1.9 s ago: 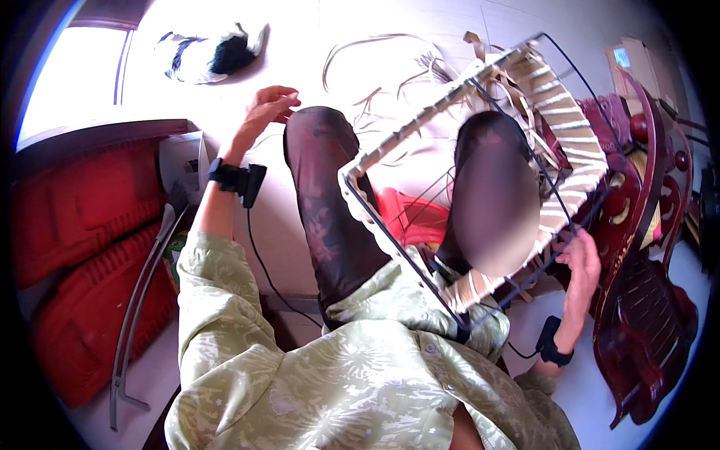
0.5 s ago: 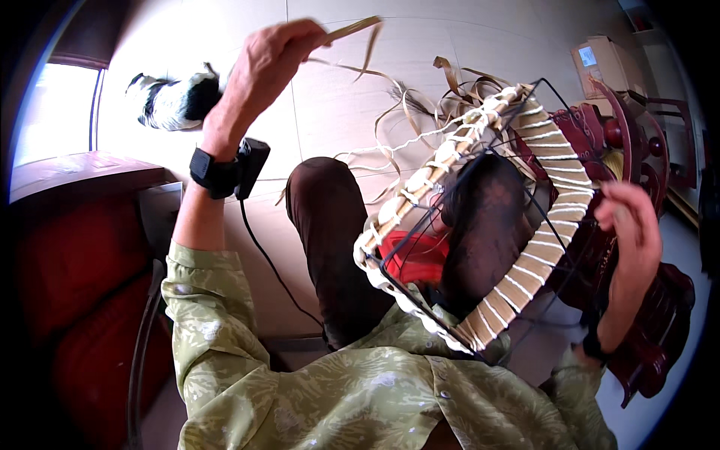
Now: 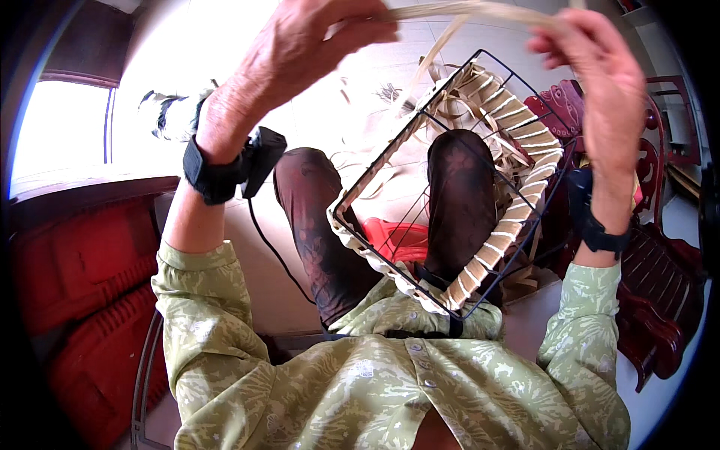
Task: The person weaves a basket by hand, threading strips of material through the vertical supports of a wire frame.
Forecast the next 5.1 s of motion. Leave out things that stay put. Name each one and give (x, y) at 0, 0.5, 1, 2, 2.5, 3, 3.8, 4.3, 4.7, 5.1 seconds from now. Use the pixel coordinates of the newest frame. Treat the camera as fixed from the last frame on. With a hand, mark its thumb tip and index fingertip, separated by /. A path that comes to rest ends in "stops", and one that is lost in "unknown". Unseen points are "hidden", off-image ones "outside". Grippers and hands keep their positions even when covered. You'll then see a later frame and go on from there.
long tan weaving strip: (472, 9) (489, 105) (485, 137) (509, 199) (524, 234) (470, 278) (488, 224) (482, 231) (478, 229) (508, 247)
left hand: (386, 35)/(388, 27) (265, 103)/(265, 115) (348, 146)/(345, 143) (467, 228)/(471, 221) (431, 227)/(433, 224) (498, 292)/(516, 278) (569, 446)/(580, 445) (554, 443)/(565, 441) (550, 446)/(560, 441) (375, 301)/(383, 296)
right hand: (568, 36)/(555, 18) (677, 210)/(676, 205) (638, 177)/(629, 139) (577, 242)/(572, 208) (595, 269)/(594, 266) (505, 296)/(510, 286) (494, 257)/(484, 256) (490, 263)/(482, 259) (486, 264)/(480, 257) (520, 275)/(517, 270)

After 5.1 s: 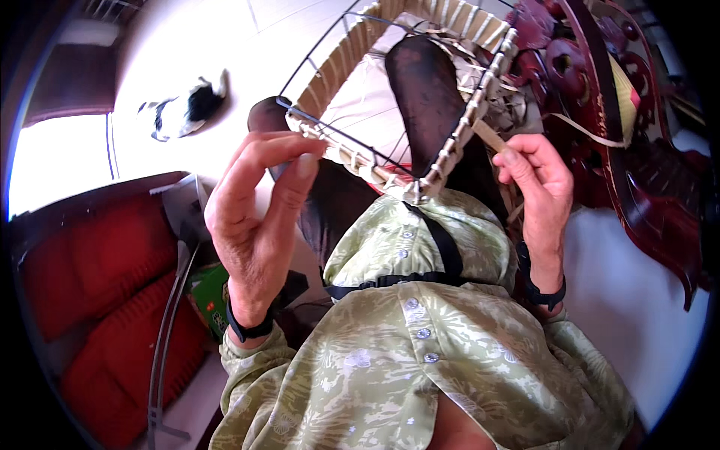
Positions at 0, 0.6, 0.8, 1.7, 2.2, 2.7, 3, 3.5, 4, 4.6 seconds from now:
partly woven wire basket frame: (399, 90) (402, 85) (407, 83) (412, 81) (413, 79) (415, 85) (413, 85) (412, 92) stops
long tan weaving strip: (495, 141) (431, 218) (460, 239) (424, 224) (421, 230) (421, 211) (418, 212) (405, 221) (397, 226) (391, 195)
left hand: (311, 162)/(312, 147) (406, 169)/(405, 160) (440, 188)/(447, 180) (402, 152)/(401, 147) (424, 169)/(425, 162) (424, 172)/(421, 162) (422, 175)/(419, 155) (417, 174)/(418, 164) (408, 179)/(419, 171) (391, 160)/(406, 151)
right hand: (507, 150)/(503, 147) (448, 226)/(438, 229) (463, 212)/(443, 219) (430, 193)/(409, 178) (433, 185)/(408, 186) (435, 165)/(440, 144) (440, 154)/(442, 148) (460, 205)/(459, 196) (448, 208)/(440, 198) (434, 194)/(430, 186)

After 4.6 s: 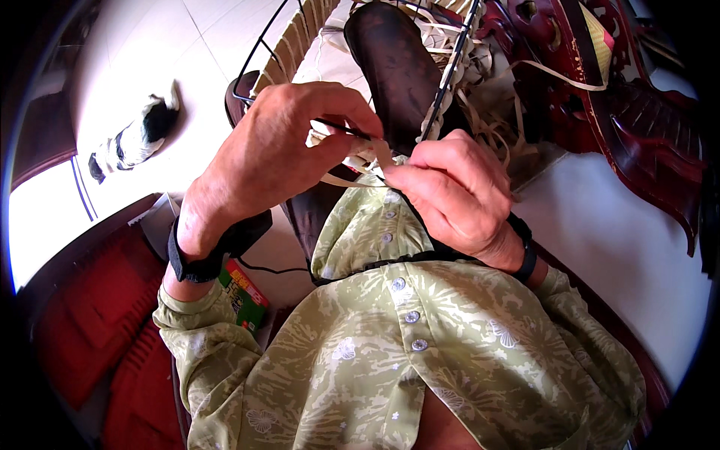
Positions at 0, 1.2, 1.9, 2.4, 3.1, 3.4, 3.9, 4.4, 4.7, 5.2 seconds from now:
partly woven wire basket frame: (362, 62) (368, 67) (367, 71) (360, 75) (365, 74) (355, 71) (264, 83) (292, 78) (287, 87) (289, 95)
long tan weaving strip: (360, 184) (361, 191) (378, 187) (338, 188) (373, 188) (304, 230) (329, 216) (411, 279) (444, 284) (423, 204)
left hand: (353, 144)/(369, 130) (372, 159)/(380, 152) (392, 161)/(389, 152) (386, 147)/(389, 142) (392, 152)/(393, 148) (388, 88)/(390, 85) (303, 15)/(305, 14) (366, 130)/(365, 127) (355, 146)/(364, 131) (362, 152)/(374, 143)
right hand: (410, 173)/(403, 167) (431, 189)/(424, 176) (429, 179)/(428, 171) (368, 188)/(360, 175) (342, 250)/(338, 245) (471, 423)/(443, 404) (302, 170)/(336, 94) (400, 206)/(390, 227) (442, 185)/(424, 215) (454, 100)/(413, 170)

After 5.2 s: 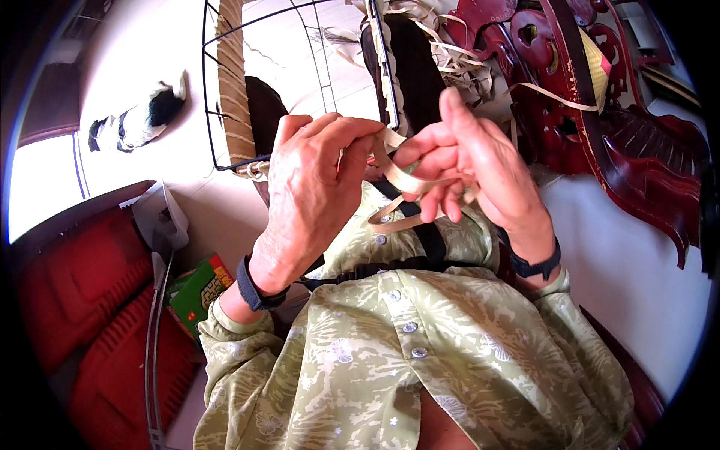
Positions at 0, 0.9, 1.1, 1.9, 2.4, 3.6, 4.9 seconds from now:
partly woven wire basket frame: (302, 79) (300, 90) (298, 91) (303, 91) (299, 95) (295, 99) (297, 93)
long tan weaving strip: (416, 191) (419, 255) (418, 254) (416, 256) (407, 259) (437, 191) (450, 82)
left hand: (362, 139)/(374, 132) (362, 155)/(362, 148) (360, 150)/(367, 142) (379, 142)/(369, 137) (367, 145)/(362, 138) (349, 150)/(362, 144) (365, 133)/(359, 145)
right hand: (450, 92)/(408, 162) (406, 145)/(401, 152) (408, 136)/(407, 131) (405, 172)/(401, 150) (377, 213)/(362, 207) (387, 121)/(387, 120) (408, 162)/(411, 153)

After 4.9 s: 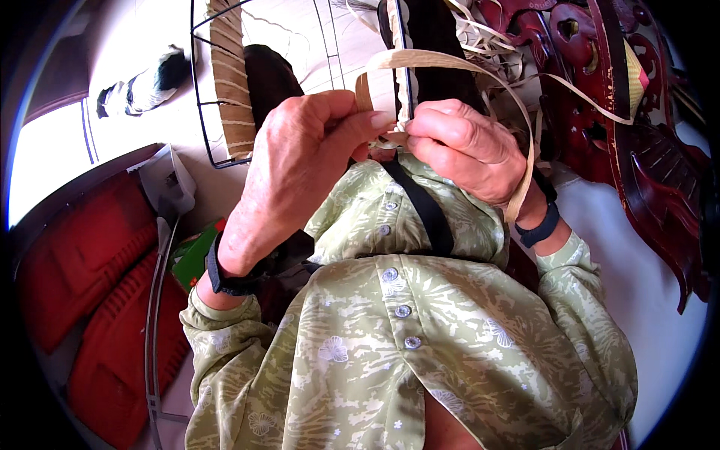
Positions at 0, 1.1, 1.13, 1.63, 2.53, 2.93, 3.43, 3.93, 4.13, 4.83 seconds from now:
partly woven wire basket frame: (302, 70) (296, 75) (297, 75) (296, 77) (295, 78) (302, 75) (299, 77) (304, 48) (313, 47) (287, 61)
long tan weaving strip: (484, 73) (475, 91) (475, 90) (479, 89) (484, 118) (479, 164) (483, 142) (460, 98) (463, 133) (536, 149)
left hand: (379, 121)/(371, 132) (378, 125)/(361, 123) (376, 124)/(357, 120) (367, 134)/(367, 133) (380, 142)/(369, 151) (377, 143)/(364, 147) (376, 127)/(367, 129) (408, 23)/(389, 36) (395, 33)/(376, 49) (354, 65)/(349, 79)
right hand: (425, 157)/(430, 149) (415, 160)/(422, 157) (414, 159)/(421, 157) (415, 154)/(418, 151) (408, 153)/(408, 146) (374, 207)/(383, 151) (393, 170)/(376, 138) (372, 76)/(371, 68) (409, 137)/(423, 118) (653, 223)/(612, 208)

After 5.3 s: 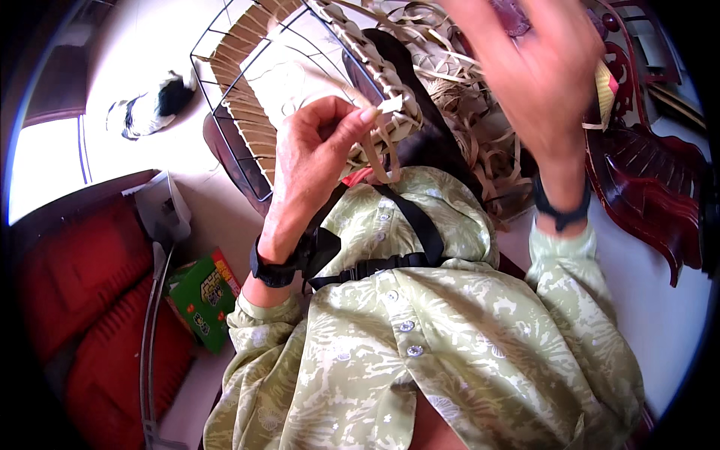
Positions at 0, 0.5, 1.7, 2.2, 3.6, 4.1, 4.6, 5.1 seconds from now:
partly woven wire basket frame: (304, 90) (326, 79) (310, 78) (310, 77) (301, 89) (305, 88) (307, 89) (302, 92)
long tan weaving strip: (382, 169) (415, 199) (355, 177) (533, 142) (428, 102) (544, 95) (366, 137) (387, 128)
left hand: (373, 109)/(368, 123) (345, 85)/(340, 104) (353, 89)/(346, 105) (350, 93)/(346, 109) (356, 102)/(350, 121) (364, 98)/(359, 117) (364, 102)/(358, 118) (368, 104)/(361, 116)
right hand: outside (450, 329)/(479, 294) (339, 189)/(342, 177) (649, 212)/(638, 207) (468, 120)/(471, 119) (655, 170)/(651, 178) (367, 159)/(395, 140) (396, 129)/(404, 150)

